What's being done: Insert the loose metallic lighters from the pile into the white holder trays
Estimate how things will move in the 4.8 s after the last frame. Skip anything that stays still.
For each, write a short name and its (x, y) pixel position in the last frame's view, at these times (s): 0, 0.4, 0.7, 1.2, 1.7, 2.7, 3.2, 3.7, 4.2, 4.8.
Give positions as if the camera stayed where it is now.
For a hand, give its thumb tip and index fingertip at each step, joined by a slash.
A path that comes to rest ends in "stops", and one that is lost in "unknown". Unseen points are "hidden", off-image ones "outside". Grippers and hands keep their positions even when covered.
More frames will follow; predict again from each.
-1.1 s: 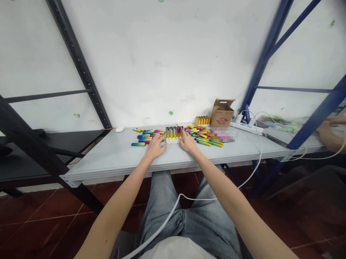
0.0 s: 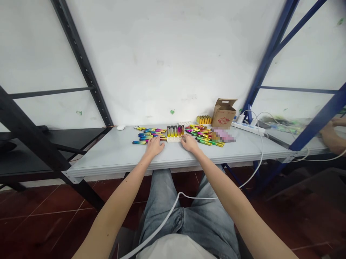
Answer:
magenta and gold metallic lighter: (163, 140) (163, 140) (163, 141) (164, 141) (165, 141) (182, 129) (191, 132) (190, 133) stops
left hand: (163, 143)/(162, 136) (163, 142)/(161, 137) (162, 142)/(162, 138) (164, 142)/(165, 135) (167, 142)/(167, 139) (169, 143)/(165, 131) (170, 147)/(170, 140) stops
right hand: (182, 139)/(181, 137) (182, 139)/(181, 137) (182, 139)/(181, 137) (182, 138)/(179, 134) (180, 139)/(178, 136) (183, 132)/(182, 129) (187, 129)/(185, 134) (185, 129)/(184, 132) stops

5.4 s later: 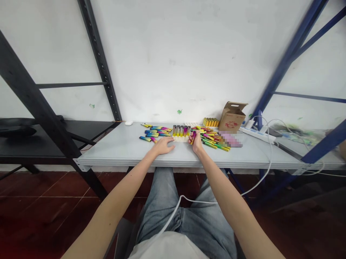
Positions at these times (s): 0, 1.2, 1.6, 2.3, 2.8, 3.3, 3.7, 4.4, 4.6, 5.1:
right hand: (198, 128)/(193, 135) (195, 131)/(193, 136) (193, 132)/(192, 136) (193, 130)/(191, 132) (192, 132)/(192, 130) (193, 132)/(192, 130) (191, 132)/(189, 130) (191, 132)/(190, 130) (190, 131)/(190, 130) (192, 131)/(191, 127)

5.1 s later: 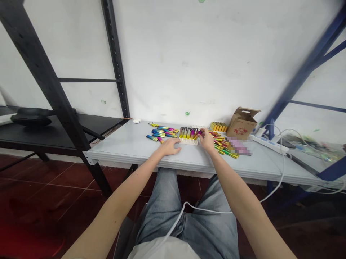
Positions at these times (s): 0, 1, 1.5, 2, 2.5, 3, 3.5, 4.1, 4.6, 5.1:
blue and gold metallic lighter: hidden hidden hidden hidden hidden hidden hidden (173, 138) (174, 137) (185, 138)
left hand: (180, 148)/(182, 142) (180, 148)/(181, 142) (180, 148)/(181, 142) (180, 146)/(180, 142) (176, 143)/(177, 137) (177, 141)/(175, 136) (174, 142)/(174, 135) (170, 140)/(172, 133) (176, 138)/(179, 136) (181, 140)/(184, 136)
right hand: (199, 134)/(199, 130) (198, 132)/(198, 127) (198, 134)/(198, 127) (197, 139)/(198, 133) (195, 141)/(200, 130) (196, 141)/(199, 130) (192, 143)/(200, 131) (194, 143)/(200, 132) (192, 142)/(191, 136) (185, 138)/(183, 136)

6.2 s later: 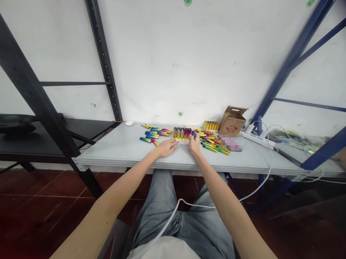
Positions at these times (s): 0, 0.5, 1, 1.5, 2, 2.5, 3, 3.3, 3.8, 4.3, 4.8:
blue and gold metallic lighter: (194, 135) (191, 138) (192, 139) (191, 140) (190, 140) (189, 138) (187, 137) (187, 137) (175, 137) stops
right hand: (192, 133)/(191, 133) (191, 131)/(187, 135) (196, 132)/(192, 138) (192, 133)/(190, 139) (192, 132)/(190, 138) (187, 135)/(187, 136) (185, 136)/(186, 135) (183, 136)/(184, 135) (173, 134)/(173, 132) stops

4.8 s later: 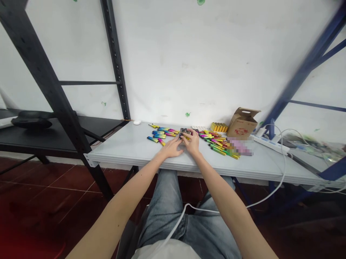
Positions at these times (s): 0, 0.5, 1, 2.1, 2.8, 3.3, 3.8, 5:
pink and gold metallic lighter: (162, 142) (162, 142) (162, 142) (165, 142) (173, 143) (174, 144) (180, 143) (196, 138)
left hand: (183, 150)/(184, 141) (185, 150)/(185, 142) (185, 146)/(182, 136) (174, 142)/(172, 142) (176, 144)/(174, 141) (178, 145)/(176, 140) (182, 148)/(184, 134) (188, 154)/(188, 144)
right hand: (182, 136)/(181, 134) (184, 135)/(183, 134) (185, 136)/(184, 130) (185, 146)/(182, 144) (186, 145)/(182, 143) (186, 146)/(182, 143) (184, 142)/(182, 143) (193, 136)/(193, 136)

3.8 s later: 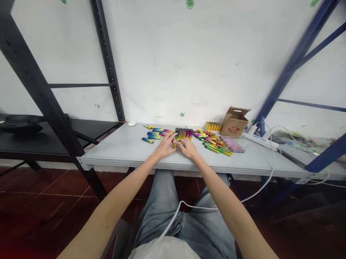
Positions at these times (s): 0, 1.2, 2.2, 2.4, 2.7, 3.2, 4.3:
pink and gold metallic lighter: (174, 143) (190, 137) (193, 141) stops
left hand: (176, 148)/(178, 134) (182, 153)/(182, 144) stops
right hand: (178, 142)/(177, 143) (187, 136)/(187, 136) (192, 135)/(191, 136) (192, 137)/(192, 135) (195, 134)/(193, 138) (196, 135)/(194, 140) (195, 135)/(193, 141)

